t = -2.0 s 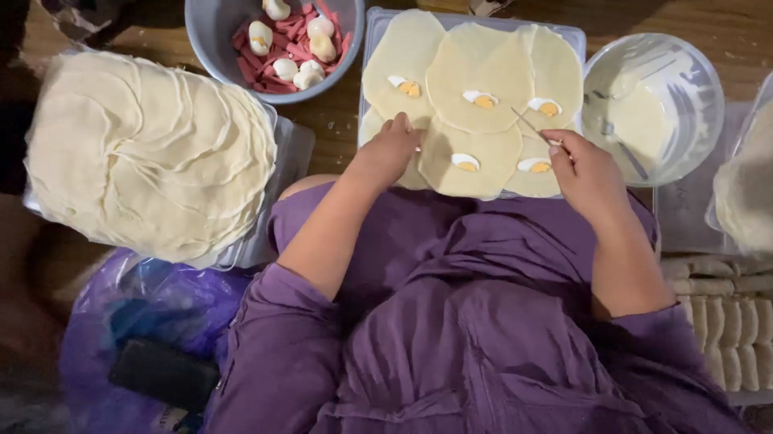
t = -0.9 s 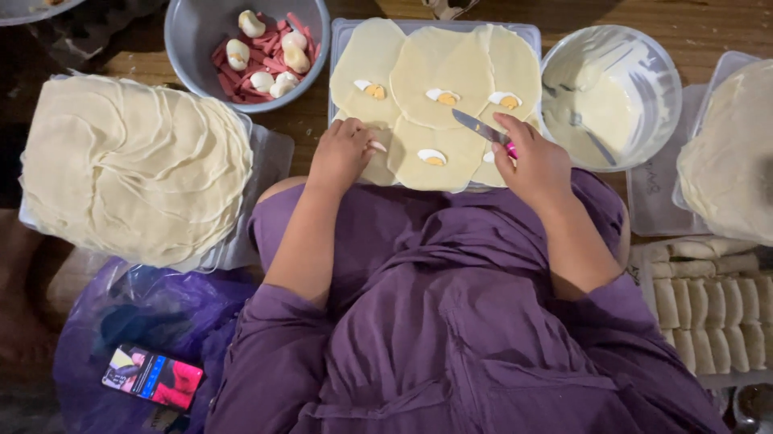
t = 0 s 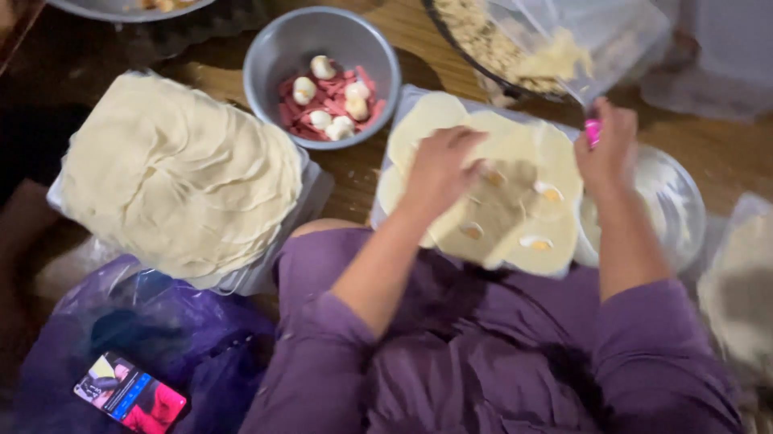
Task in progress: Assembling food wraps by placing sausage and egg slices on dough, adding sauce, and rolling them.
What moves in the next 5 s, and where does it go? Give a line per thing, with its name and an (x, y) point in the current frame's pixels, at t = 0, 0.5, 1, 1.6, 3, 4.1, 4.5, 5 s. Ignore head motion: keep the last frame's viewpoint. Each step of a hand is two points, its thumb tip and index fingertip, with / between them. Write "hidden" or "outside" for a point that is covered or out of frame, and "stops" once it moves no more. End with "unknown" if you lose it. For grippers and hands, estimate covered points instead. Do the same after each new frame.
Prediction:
knife with pink handle: (589, 116) (596, 65) stops
pink sausage strip: hidden hidden hidden hidden hidden (536, 206) (515, 179) (523, 175)
pink sausage strip: hidden hidden hidden hidden (515, 172) (467, 154) (467, 153) (429, 99)
pink sausage strip: hidden hidden hidden hidden (533, 159) (477, 150) (478, 150) (435, 110)
left hand: (480, 169)/(484, 135) (391, 93)/(379, 67) (341, 66)/(328, 54) (338, 62)/(333, 56) (508, 180)/(517, 172) (454, 162)/(463, 161) (453, 163)/(461, 161) (424, 119)/(433, 108)
right hand: (588, 138)/(598, 103) (437, 40)/(438, 14) (309, 122)/(295, 102) (312, 124)/(299, 113) (533, 164)/(541, 148) (545, 203)/(546, 198) (525, 172)/(534, 159) (463, 149)/(467, 142)

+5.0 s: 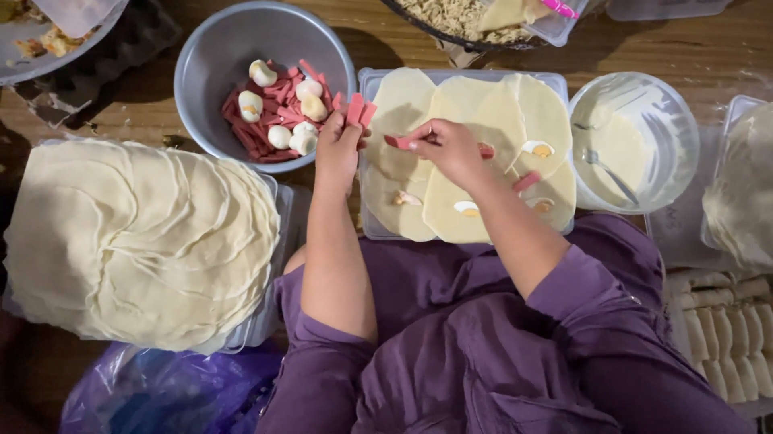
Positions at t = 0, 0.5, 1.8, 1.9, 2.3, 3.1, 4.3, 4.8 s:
metal spoon: (606, 172) (606, 172) (606, 172) (606, 172) (606, 172) (603, 168) (648, 124) (603, 150)
pink sausage strip: (525, 182) (525, 182) (525, 182) (525, 182) (528, 188) (558, 163) stops
pink sausage strip: (399, 142) (413, 161) (424, 158) stops
pink sausage strip: (337, 106) (378, 131) (415, 216) stops
pink sausage strip: (354, 110) (382, 127) (492, 220) (489, 217) (487, 218) (476, 222) stops
pink sausage strip: (367, 115) (385, 119) (528, 210) (539, 211) (542, 220) stops
left hand: (358, 128)/(364, 112) (381, 142)/(386, 125) (488, 223)/(479, 217) (481, 217)/(474, 213) (479, 212)/(475, 201) (453, 165)/(459, 142) (336, 170)/(327, 153) (329, 164)/(315, 152)
right hand: (411, 147)/(414, 138) (430, 163)/(429, 158) (540, 212)/(542, 203) (554, 214)/(555, 206) (547, 190)/(539, 181) (612, 176)/(622, 181) (650, 126)/(644, 130) (614, 159)/(608, 163)

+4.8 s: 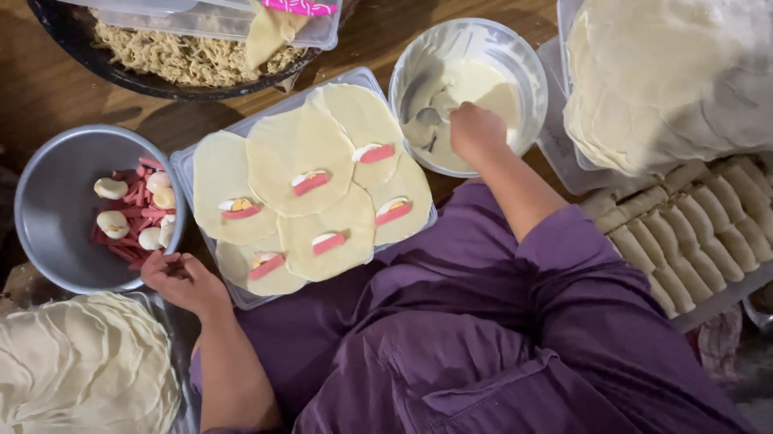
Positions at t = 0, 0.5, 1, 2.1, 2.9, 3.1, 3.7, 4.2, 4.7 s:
metal spoon: (443, 117) (426, 128) (433, 133) (440, 107) (431, 131) (431, 126) (455, 136) (442, 125) (436, 127)
left hand: (184, 255)/(160, 254) (188, 260)/(164, 259) (188, 267)/(162, 268) (198, 264)/(170, 264) (193, 263)/(169, 262) (189, 267)/(167, 270) (192, 265)/(163, 265) (190, 262)/(161, 262) (189, 268)/(159, 271)
right hand: (457, 121)/(458, 125) (447, 137)/(442, 133) (448, 130)/(444, 134) (469, 122)/(457, 110) (453, 134)/(445, 134) (455, 140)/(449, 130) (465, 140)/(459, 130) (453, 126)/(451, 130) (460, 137)/(453, 133)

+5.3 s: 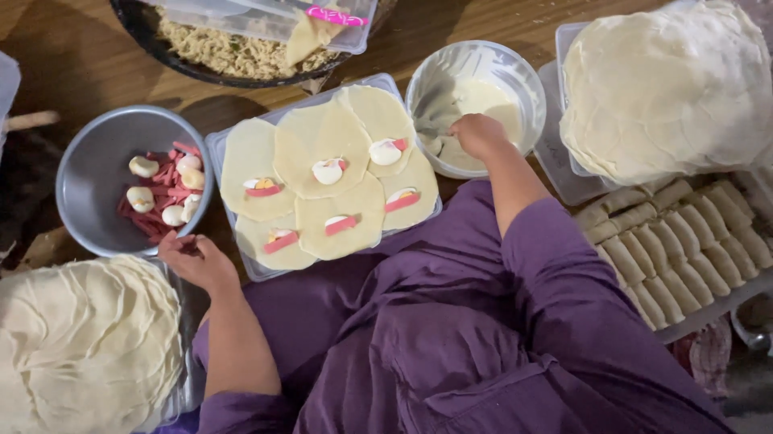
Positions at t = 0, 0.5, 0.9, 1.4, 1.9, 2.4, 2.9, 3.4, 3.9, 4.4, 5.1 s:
metal spoon: (440, 133) (445, 143) (443, 134) (446, 136) (357, 219) (481, 125) (450, 145) (458, 135) (466, 142) (464, 134) (459, 142)
right hand: (461, 129)/(452, 136) (460, 143)/(457, 147) (467, 142)/(458, 136) (478, 152)/(470, 144) (383, 229)/(373, 226) (499, 130)/(492, 130) (469, 145)/(465, 147) (485, 152)/(482, 146) (493, 161)/(491, 159) (482, 137)/(482, 144) (487, 156)/(482, 151)

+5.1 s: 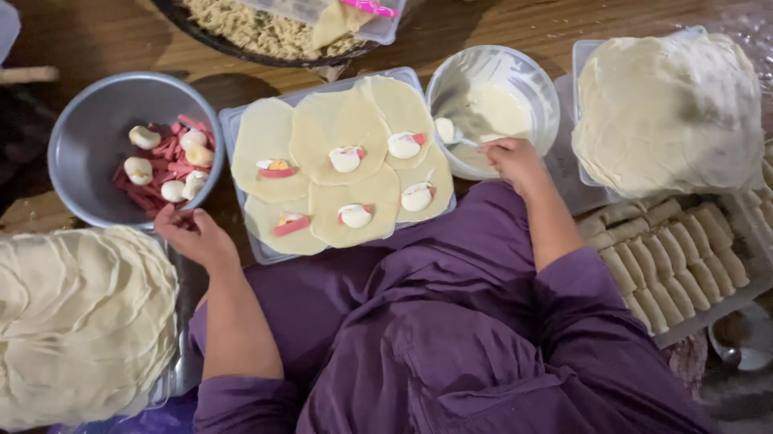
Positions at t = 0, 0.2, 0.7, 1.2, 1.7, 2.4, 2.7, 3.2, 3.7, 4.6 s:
metal spoon: (464, 140) (464, 135) (271, 179) (481, 81) (481, 119) (448, 137) (457, 128) (286, 230) (437, 101) (462, 146)
left hand: (198, 208)/(169, 206) (194, 214)/(167, 212) (194, 217)/(167, 213) (167, 218)/(140, 223) (172, 225)/(131, 233) (193, 236)/(152, 233) (182, 269)/(137, 263) (193, 259)/(149, 264) (199, 255)/(163, 249) (200, 251)/(172, 249)
right hand: (490, 154)/(484, 150) (490, 154)/(488, 148) (310, 179)/(304, 179) (495, 94)/(497, 95) (496, 125)/(492, 124) (472, 149)/(466, 142) (483, 146)/(481, 138) (334, 225)/(321, 221) (472, 118)/(464, 111) (484, 147)/(480, 150)

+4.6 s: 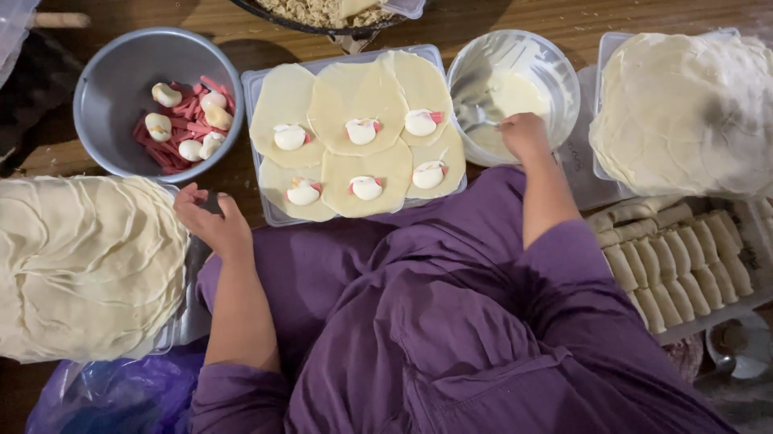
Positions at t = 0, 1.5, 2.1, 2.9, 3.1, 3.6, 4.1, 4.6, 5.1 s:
metal spoon: (486, 122) (464, 123) (366, 130) (507, 120) (493, 126) (391, 65) stops
left hand: (221, 195)/(195, 188) (217, 196)/(194, 189) (219, 197)/(198, 189) (300, 167)/(291, 150) (331, 149)/(328, 154) (325, 140)/(324, 133) (318, 121)/(314, 122) (316, 127)/(316, 127) (310, 105)/(310, 110)
right hand: (508, 126)/(502, 129) (489, 136)/(479, 131) (416, 135)/(408, 127) (537, 126)/(542, 134) (523, 138)/(528, 140) (419, 102)/(418, 92) (357, 139)/(357, 128) (344, 120)/(351, 123) (355, 92)/(356, 94)

